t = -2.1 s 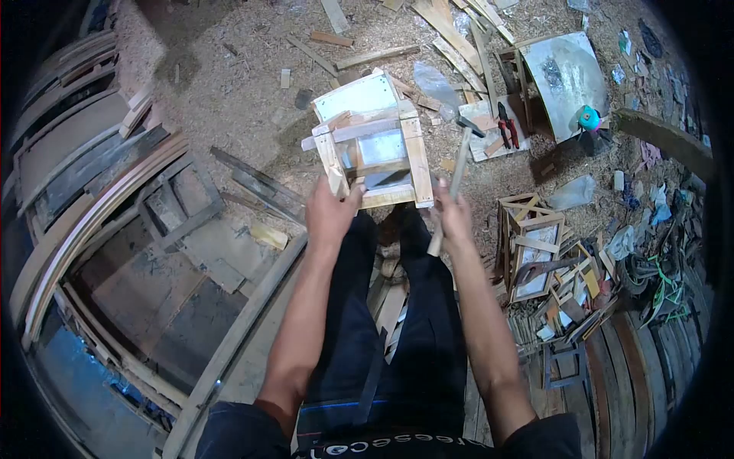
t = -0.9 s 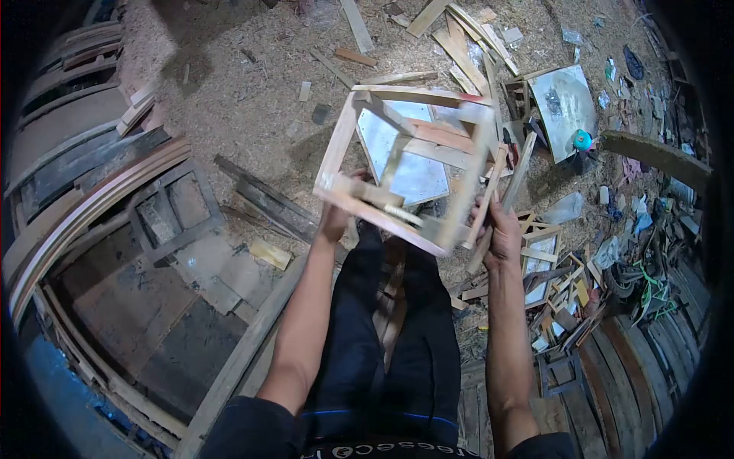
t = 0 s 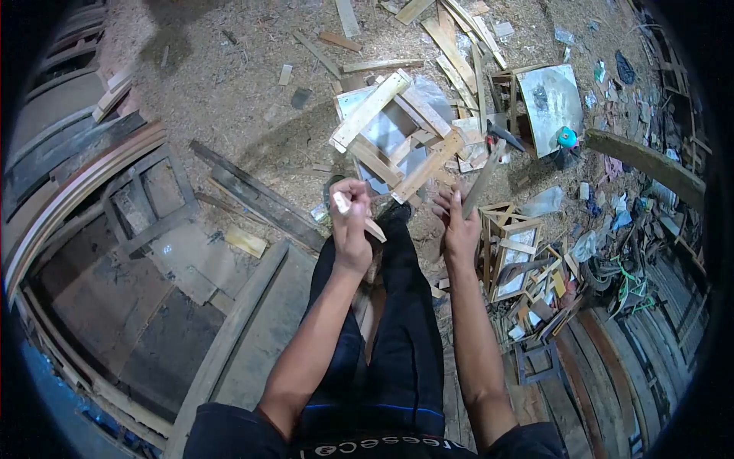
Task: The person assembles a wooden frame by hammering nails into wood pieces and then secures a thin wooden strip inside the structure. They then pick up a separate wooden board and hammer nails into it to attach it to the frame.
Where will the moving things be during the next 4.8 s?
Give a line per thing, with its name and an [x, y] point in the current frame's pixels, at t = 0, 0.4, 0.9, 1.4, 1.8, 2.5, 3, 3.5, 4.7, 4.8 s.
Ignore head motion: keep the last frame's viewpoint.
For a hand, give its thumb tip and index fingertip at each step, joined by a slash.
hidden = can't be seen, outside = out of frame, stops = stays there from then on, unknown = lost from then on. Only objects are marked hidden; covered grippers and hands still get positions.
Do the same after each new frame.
wooden-handled hammer: [482, 184] [492, 225] [480, 220] [470, 146] [469, 139] [440, 124] stops
thin wooden strip: [359, 218] [369, 148] [422, 138] [423, 168] [416, 154] [411, 156] hidden hidden [411, 164] [412, 163]
left hand: [355, 202]/[360, 186] [387, 140]/[387, 122] [429, 143]/[428, 133] [428, 179]/[439, 155] [410, 162]/[410, 154] [410, 153]/[418, 163] [416, 156]/[419, 159] [416, 158]/[422, 154] [418, 163]/[415, 156] [418, 162]/[415, 154]
right hand: [458, 193]/[452, 186] [466, 241]/[461, 237] [454, 244]/[450, 241] [441, 163]/[439, 164] [436, 164]/[436, 168] [423, 156]/[429, 165] [426, 142]/[433, 155] stops

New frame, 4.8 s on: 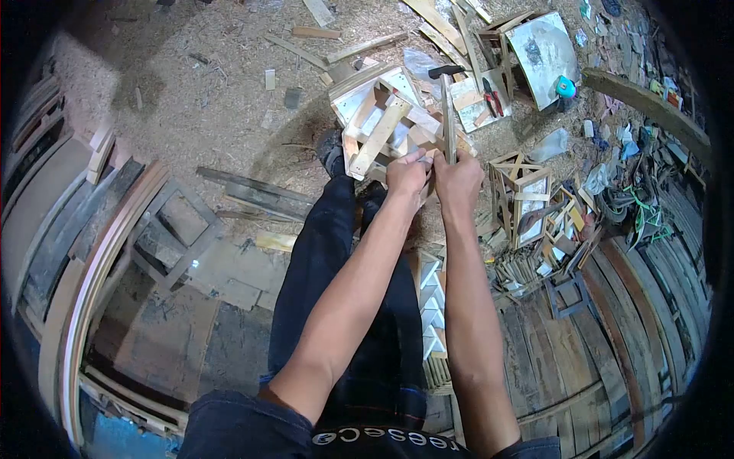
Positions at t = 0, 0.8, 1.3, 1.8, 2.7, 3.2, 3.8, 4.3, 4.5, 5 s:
wooden-handled hammer: [448, 122] [449, 125] [479, 154] [474, 161] [472, 158] [470, 164] [462, 161] [462, 162] [455, 161] [447, 170]
thin wooden strip: [424, 161] [423, 164] [433, 160] [431, 158] [439, 165] [434, 167] [438, 166] [433, 158] hidden hidden
left hand: [430, 160]/[425, 149] [428, 159]/[433, 155] [427, 151]/[423, 144] [433, 159]/[429, 150] [444, 167]/[436, 162] [443, 163]/[433, 154] [451, 163]/[441, 157] [437, 159]/[431, 164] [433, 148]/[431, 155] [435, 156]/[432, 153]
right hand: [438, 151]/[450, 154] [441, 156]/[448, 159] [451, 172]/[463, 179] [463, 155]/[450, 156] [464, 154]/[451, 156] [465, 158]/[452, 158] [461, 155]/[447, 155] [457, 158]/[444, 154] [450, 154]/[438, 151] [440, 152]/[425, 151]

